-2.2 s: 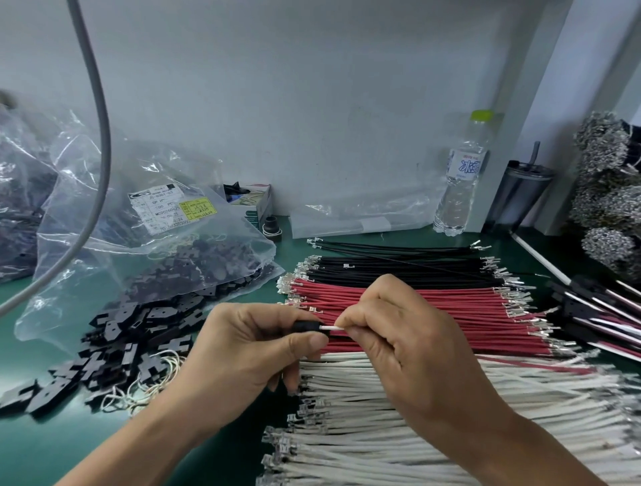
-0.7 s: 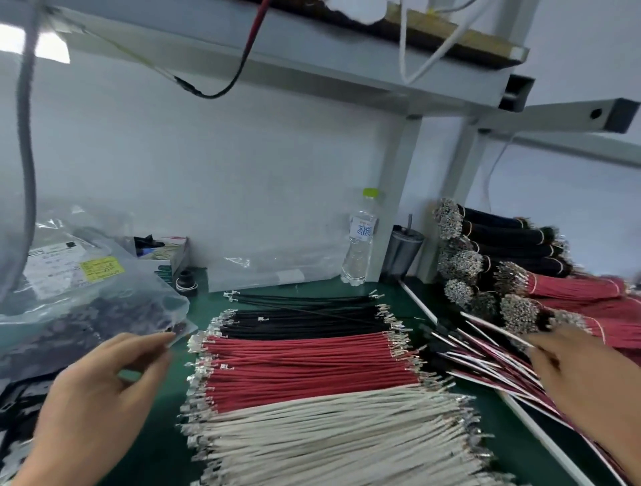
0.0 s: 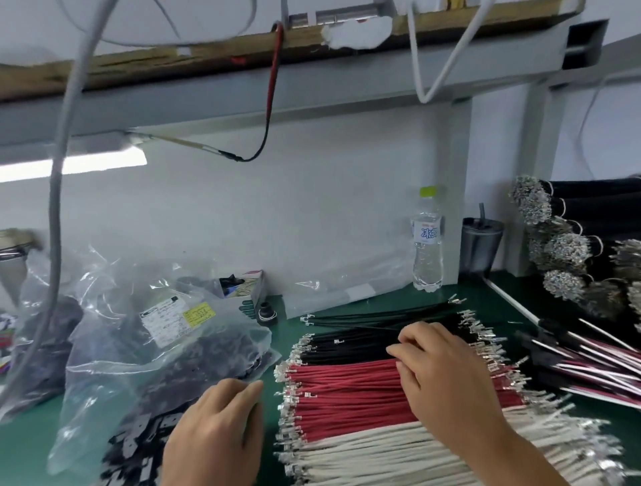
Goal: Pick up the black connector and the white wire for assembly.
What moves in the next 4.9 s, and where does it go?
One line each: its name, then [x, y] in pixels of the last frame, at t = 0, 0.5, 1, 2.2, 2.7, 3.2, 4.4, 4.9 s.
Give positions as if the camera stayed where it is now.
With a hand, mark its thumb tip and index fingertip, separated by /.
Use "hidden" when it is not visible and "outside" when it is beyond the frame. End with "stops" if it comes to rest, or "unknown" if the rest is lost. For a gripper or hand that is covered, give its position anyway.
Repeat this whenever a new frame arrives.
grey cable: [55, 190] [55, 190] [55, 190] [55, 190] [55, 190] [206, 148] outside [162, 116]
right hand: [404, 373]/[393, 363] [407, 368]/[395, 360] [404, 377]/[393, 372] [395, 400]/[383, 384] [399, 420]/[387, 397] [341, 351]/[350, 342] outside unknown

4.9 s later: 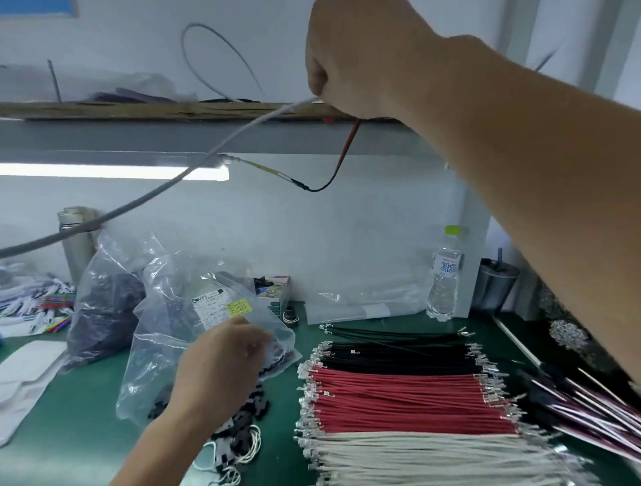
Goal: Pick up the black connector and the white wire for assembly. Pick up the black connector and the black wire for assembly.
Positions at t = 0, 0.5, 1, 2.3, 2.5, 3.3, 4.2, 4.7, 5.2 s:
grey cable: [247, 151] [209, 258] stops
black connector: hidden hidden hidden [313, 375] [323, 379] [334, 387] [338, 397] [339, 397] [338, 388]
black wire: hidden hidden hidden [389, 357] [417, 375] [369, 375] [370, 396] [389, 397] [360, 382]

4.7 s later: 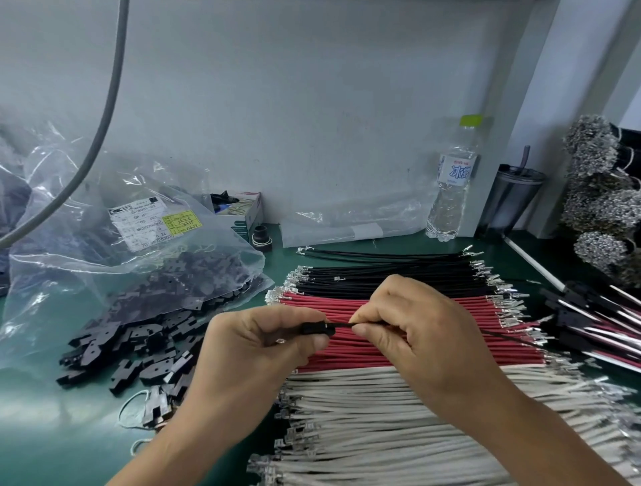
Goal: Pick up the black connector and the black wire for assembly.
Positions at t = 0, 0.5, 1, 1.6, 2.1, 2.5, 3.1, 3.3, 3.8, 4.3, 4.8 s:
black connector: [316, 328] [314, 316] [280, 297] [264, 287] [298, 300] [298, 302] [300, 314] [306, 323] [302, 326] [290, 313] [285, 309]
black wire: [386, 326] [346, 308] [359, 276] [344, 261] [356, 284] [351, 294] [344, 310] [342, 317] [337, 336] [332, 320] hidden
red wire: hidden hidden hidden [384, 299] [356, 300] [350, 303] [348, 316] [351, 321] [338, 330] [335, 313] hidden
left hand: [329, 349]/[329, 319] [321, 330]/[319, 304] [289, 307]/[283, 290] [269, 299]/[267, 281] [291, 306]/[295, 285] [288, 296]/[304, 293] [292, 302]/[305, 311] [301, 306]/[314, 314] [318, 337]/[316, 322] [307, 322]/[300, 309] [297, 321]/[295, 302]
right hand: [355, 321]/[354, 325] [362, 297]/[365, 294] [364, 322]/[360, 321] [384, 303]/[369, 299] [372, 300]/[361, 287] [368, 305]/[358, 300] [367, 313]/[358, 315] [366, 314]/[356, 316] [347, 326]/[350, 333] [338, 345]/[345, 344] [346, 329]/[342, 341]

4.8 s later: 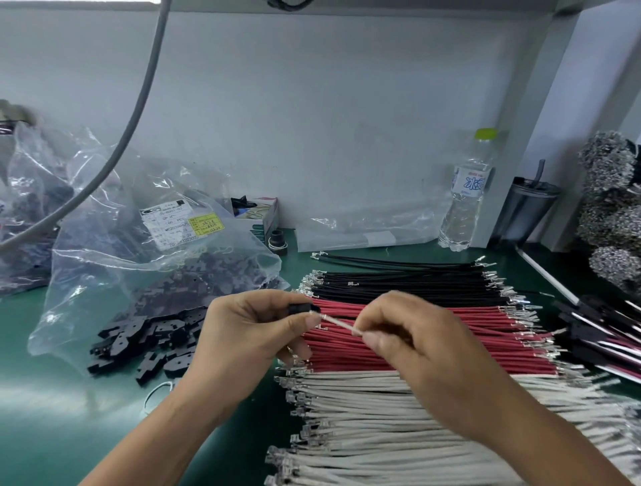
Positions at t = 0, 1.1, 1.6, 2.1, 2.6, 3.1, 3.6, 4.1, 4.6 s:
black connector: [303, 310] [305, 304] [308, 310] [315, 311] [310, 315] [313, 323] [316, 325] [296, 296] [605, 37]
black wire: hidden [351, 311] [352, 321] [356, 321] [370, 327] [384, 333] [397, 339] [365, 306] outside
red wire: hidden hidden hidden hidden hidden hidden hidden [365, 311] outside
white wire: [351, 328] [355, 307] [355, 318] [362, 317] [397, 330] [353, 324] [349, 329] [376, 304] outside
left hand: [315, 321]/[312, 303] [316, 321]/[313, 300] [318, 327]/[319, 306] [332, 330]/[321, 302] [321, 335]/[322, 311] [325, 336]/[322, 320] [330, 341]/[328, 324] [313, 319]/[307, 293] [261, 291]/[272, 274]
right hand: [362, 331]/[358, 342] [375, 305]/[367, 309] [373, 308]/[361, 314] [376, 307]/[366, 314] [367, 322]/[369, 332] [365, 318]/[369, 327] [358, 324]/[361, 332] [356, 322]/[362, 297] outside

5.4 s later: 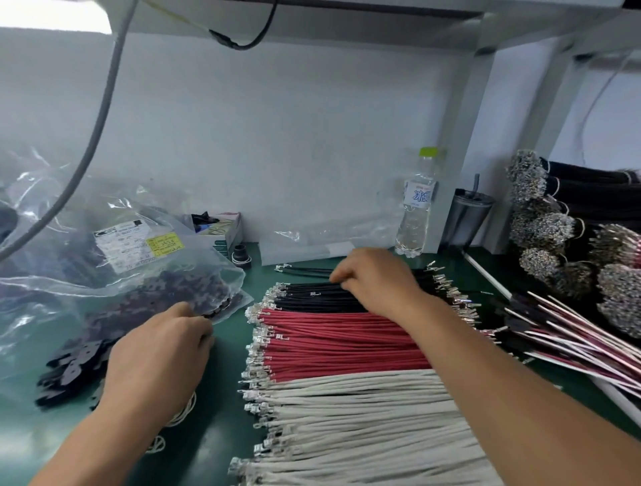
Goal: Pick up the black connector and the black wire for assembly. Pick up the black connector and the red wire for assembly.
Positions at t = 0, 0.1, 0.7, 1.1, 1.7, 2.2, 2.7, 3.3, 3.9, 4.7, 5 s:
black connector: hidden hidden hidden [209, 323] [263, 317] [268, 326] [287, 338] [287, 347] [284, 348] [287, 324] [262, 310]
black wire: hidden hidden [329, 276] [364, 184] [335, 298] [359, 320] [353, 333] [336, 343] [325, 341] [336, 316] [319, 306]
left hand: [213, 329]/[209, 336] [208, 329]/[205, 339] [208, 328]/[214, 326] [219, 326]/[224, 320] [266, 333]/[267, 303] [281, 337]/[296, 300] [296, 356]/[295, 330] [301, 361]/[303, 339] [297, 359]/[300, 340] [293, 335]/[291, 307] [268, 318]/[262, 302]
right hand: [339, 280]/[327, 276] [329, 287]/[321, 281] [336, 271]/[333, 272] [377, 188]/[369, 185] [355, 307]/[341, 295] [354, 320]/[348, 316] [343, 331]/[339, 336] [343, 346]/[340, 345] [329, 340]/[329, 341] [344, 308]/[346, 306] [298, 337]/[297, 325]

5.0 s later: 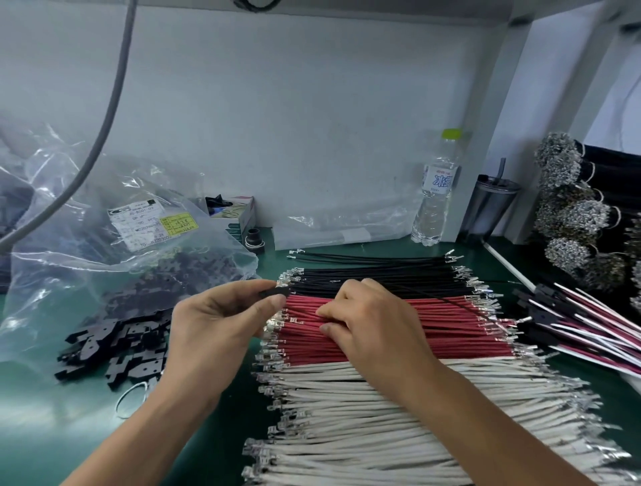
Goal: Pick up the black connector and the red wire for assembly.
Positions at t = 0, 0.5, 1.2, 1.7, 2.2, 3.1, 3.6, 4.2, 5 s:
black connector: [276, 293] [262, 285] [304, 312] [311, 316] [316, 324] [312, 331] [293, 311] [299, 315] [302, 324]
black wire: [335, 291] [312, 275] [344, 305] [353, 310] [359, 313] [379, 315] [390, 317] hidden hidden
red wire: hidden hidden [353, 315] [357, 319] [363, 325] [339, 336] [409, 332] hidden hidden
left hand: [283, 301]/[277, 285] [270, 291]/[264, 279] [306, 324]/[302, 312] [302, 325]/[309, 316] [308, 333]/[313, 325] [325, 345]/[327, 330] [304, 323]/[307, 312] [309, 331]/[310, 307] [313, 345]/[317, 320]
right hand: [313, 322]/[311, 309] [313, 308]/[315, 307] [363, 319]/[357, 317] [370, 318]/[367, 333] [370, 320]/[376, 339] [347, 327]/[353, 342] [317, 439]/[311, 408] [349, 319]/[346, 327] [345, 318]/[347, 322]

